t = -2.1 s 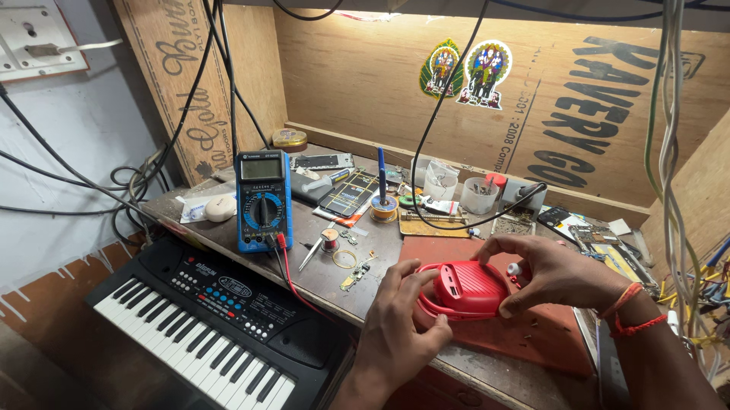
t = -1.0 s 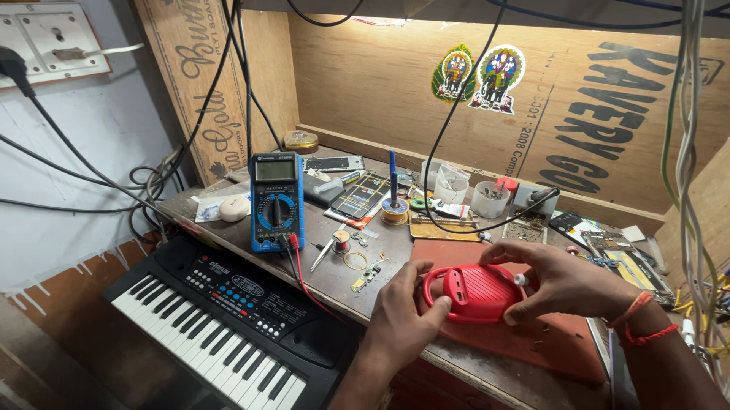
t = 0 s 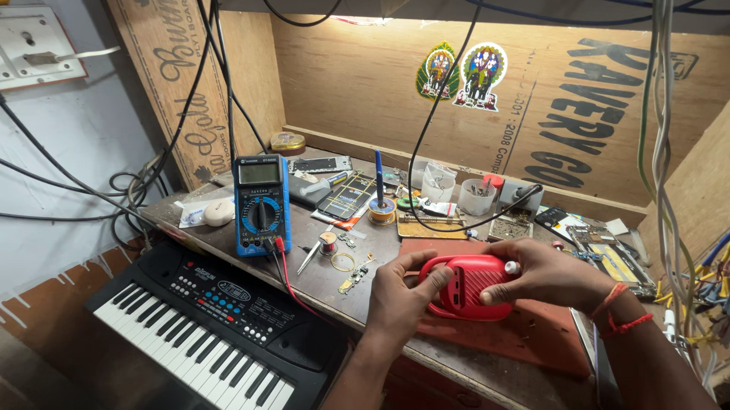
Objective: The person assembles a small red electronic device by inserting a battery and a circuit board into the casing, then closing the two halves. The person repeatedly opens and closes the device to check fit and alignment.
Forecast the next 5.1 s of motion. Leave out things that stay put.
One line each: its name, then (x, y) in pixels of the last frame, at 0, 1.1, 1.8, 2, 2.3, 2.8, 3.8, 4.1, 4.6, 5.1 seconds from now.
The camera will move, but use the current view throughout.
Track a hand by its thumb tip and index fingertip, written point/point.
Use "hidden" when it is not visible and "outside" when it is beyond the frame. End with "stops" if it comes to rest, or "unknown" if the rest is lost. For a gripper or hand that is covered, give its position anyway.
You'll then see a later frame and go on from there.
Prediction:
red ribbed casing cover: (470, 284) (472, 286) (471, 287) (469, 285) (473, 279) (469, 268) (460, 263) stops
red casing half with speaker: (465, 314) (466, 315) (463, 317) (462, 314) (461, 302) (454, 282) (448, 274) stops
small screwdriver with white cap: (512, 268) (512, 269) (512, 262) (512, 260) (513, 260) (506, 269) (493, 260) (486, 261) (488, 262) (492, 261)
left hand: (447, 270)/(442, 262) (444, 266)/(446, 273) (448, 261)/(438, 279) (462, 280)/(445, 274) (470, 317)/(452, 257) (463, 297)/(454, 254) (462, 292)/(436, 237) (485, 316)/(422, 233) (484, 313)/(424, 234) (476, 313)/(433, 230)
right hand: (483, 299)/(466, 263) (474, 286)/(475, 267) (478, 294)/(476, 271) (484, 295)/(473, 267) (487, 281)/(480, 253) (481, 289)/(463, 249) (465, 261)/(457, 250) (459, 264)/(456, 254) (461, 268)/(456, 257) (466, 290)/(453, 244)

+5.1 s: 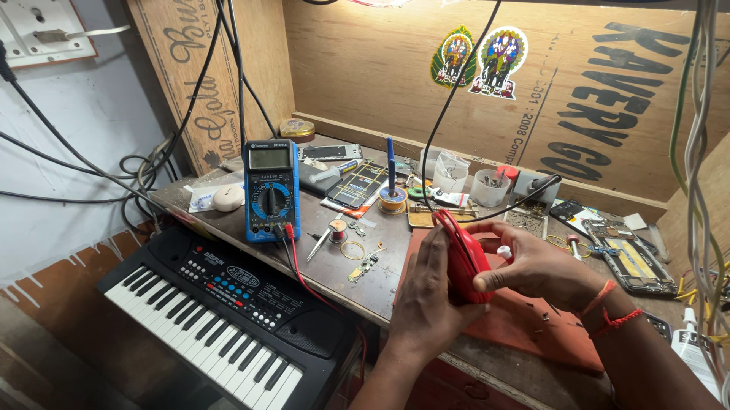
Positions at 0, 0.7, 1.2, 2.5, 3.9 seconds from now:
red ribbed casing cover: (470, 257) (478, 251) (473, 261) (464, 266) (443, 257)
red casing half with speaker: (456, 266) (459, 257) (455, 266) (446, 271) (420, 273)
left hand: (487, 306)/(445, 220) (492, 303)/(432, 217) (493, 312)/(459, 231) (478, 308)/(450, 228) (477, 298)/(429, 223)
right hand: (478, 282)/(464, 235) (476, 298)/(453, 229) (477, 303)/(461, 239) (476, 262)/(469, 240) (478, 251)/(463, 216)

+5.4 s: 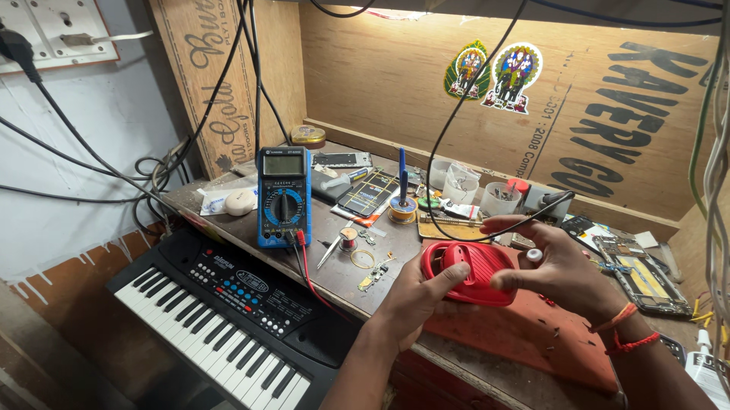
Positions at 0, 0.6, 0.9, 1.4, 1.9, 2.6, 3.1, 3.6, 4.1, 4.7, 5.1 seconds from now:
red ribbed casing cover: (472, 269) (484, 266) (481, 258) (491, 249) (496, 244) (493, 247) (489, 253) (487, 249) (496, 240) (495, 239) (517, 246)
small circuit board: hidden (464, 272) (441, 280) (447, 282) (445, 283) (441, 283) (441, 278) (439, 276) (438, 265) (440, 278) (441, 286)
small screwdriver with white cap: (533, 256) (520, 272) (522, 268) (537, 257) (547, 249) (546, 249) (538, 257) (535, 260) (542, 253) (543, 253) hidden
left hand: (464, 260)/(469, 250) (429, 239)/(449, 248) (426, 251)/(430, 258) (434, 258)/(439, 252) (426, 259)/(433, 243) (417, 272)/(419, 233) (444, 303)/(429, 235) (444, 294)/(425, 236) (439, 274)/(421, 234) (446, 282)/(430, 241) (431, 271)/(431, 241)
right hand: (495, 282)/(485, 230) (494, 313)/(470, 245) (492, 302)/(476, 244) (509, 257)/(493, 246) (522, 238)/(499, 236) (516, 241)/(496, 238) (501, 260)/(491, 248) (497, 268)/(490, 246) (507, 261)/(498, 234) (508, 258)/(498, 236) (556, 228)/(520, 231)

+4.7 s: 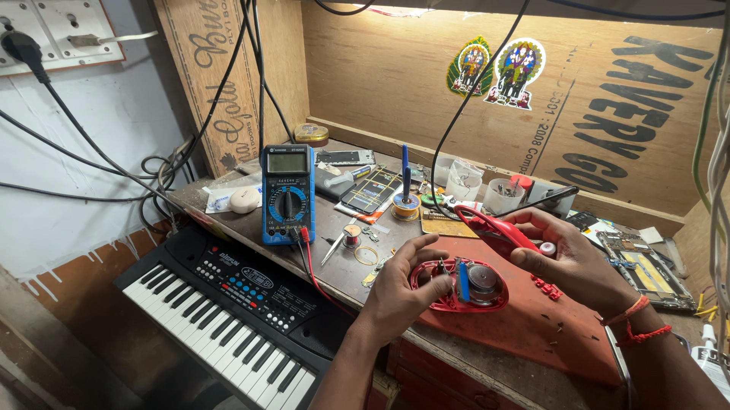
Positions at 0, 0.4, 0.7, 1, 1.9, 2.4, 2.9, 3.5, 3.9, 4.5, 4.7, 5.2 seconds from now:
red ribbed casing cover: (500, 235) (521, 243) (529, 246) (527, 238) (543, 222) (553, 219) (558, 222) (553, 222) (532, 232) (515, 237) (510, 245) (505, 247)
red casing half with speaker: (462, 288) (464, 288) (462, 288) (462, 288) (471, 284) (473, 284) (469, 279) (467, 277) stops
blue battery: (463, 281) (465, 281) (465, 281) (465, 281) (470, 274) (476, 276) (479, 277) (482, 276) (474, 267) (459, 268) stops
small circuit board: (444, 273) (444, 281) (444, 280) (444, 280) (450, 274) (455, 273) (458, 270) (463, 270) (456, 263) (436, 271) (436, 270) (433, 266)
small screwdriver with white cap: (547, 249) hidden hidden hidden (588, 249) (597, 251) (600, 256) (595, 255) (582, 255) (566, 258) (561, 259) (554, 255)
left hand: (450, 278)/(434, 237) (434, 266)/(435, 237) (431, 266)/(435, 239) (409, 261)/(416, 227) (470, 316)/(444, 245) (478, 319)/(445, 242) (470, 315)/(455, 237) (471, 314)/(456, 243) (471, 303)/(441, 252) (465, 293)/(425, 260) (462, 291)/(427, 252) (433, 273)/(428, 249)
right hand: (512, 254)/(502, 232) (561, 224)/(524, 228) (573, 219)/(532, 237) (567, 215)/(523, 228) (536, 245)/(555, 203) (541, 244)/(565, 204) (542, 249)/(570, 207) (540, 247)/(568, 204) (528, 258)/(548, 207) (515, 267)/(528, 208) (509, 275)/(518, 222) (515, 262)/(503, 242)

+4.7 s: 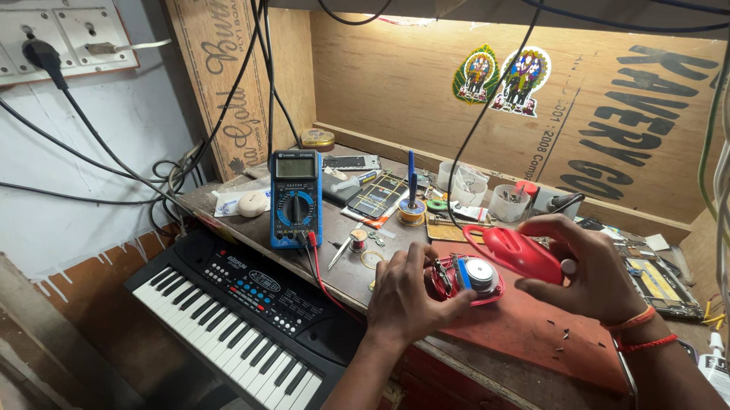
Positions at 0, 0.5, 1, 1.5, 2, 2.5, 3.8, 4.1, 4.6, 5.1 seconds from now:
red ribbed casing cover: (516, 253) (513, 253) (515, 258) (484, 247) (484, 221) (500, 223) (501, 265) (500, 248) (479, 254) (479, 254)
red casing half with speaker: (469, 282) (469, 284) (462, 286) (463, 287) (475, 285) (473, 285) (476, 292) stops
small screwdriver with white cap: (568, 266) (560, 263) (546, 261) (533, 260) (529, 243) (537, 248) (546, 259) (534, 252) (529, 261) (517, 267)
left hand: (468, 298)/(432, 259) (438, 279)/(433, 255) (445, 270)/(433, 241) (453, 295)/(439, 246) (469, 306)/(448, 263) (459, 289)/(457, 248) (453, 280)/(443, 267) (454, 280)/(443, 271) stops
right hand: (515, 283)/(523, 229) (521, 270)/(509, 249) (541, 244)/(514, 233) (483, 285)/(499, 222) (476, 257)/(511, 178) (484, 249)/(526, 184) (508, 288)/(496, 240) (496, 274)/(507, 228) (489, 288)/(492, 272) (485, 300)/(483, 270)

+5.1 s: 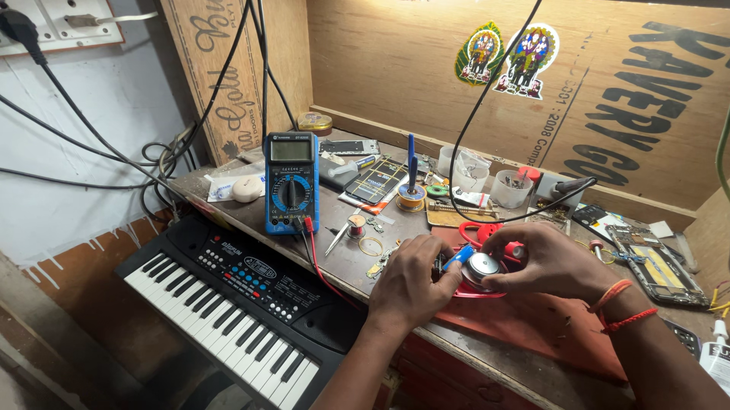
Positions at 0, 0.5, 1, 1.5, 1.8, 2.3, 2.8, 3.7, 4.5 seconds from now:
blue battery: (459, 259) (464, 263) (469, 264) (474, 259) (478, 258) (480, 258) (472, 263) (461, 277) (470, 272)
small screwdriver with white cap: (518, 252) (513, 251) (502, 258) (504, 257) (509, 251) (516, 251) (513, 257) (503, 264) (504, 262)
left hand: (456, 264)/(444, 259) (449, 261)/(445, 265) (443, 261)/(448, 261) (438, 261)/(447, 239) stops
right hand: (484, 286)/(483, 255) (477, 288)/(480, 254) (469, 290)/(465, 245) (478, 276)/(460, 237) (484, 275)/(467, 240) (487, 279)/(469, 242) (478, 279)/(464, 245) (471, 298)/(454, 264) (488, 293)/(458, 261)

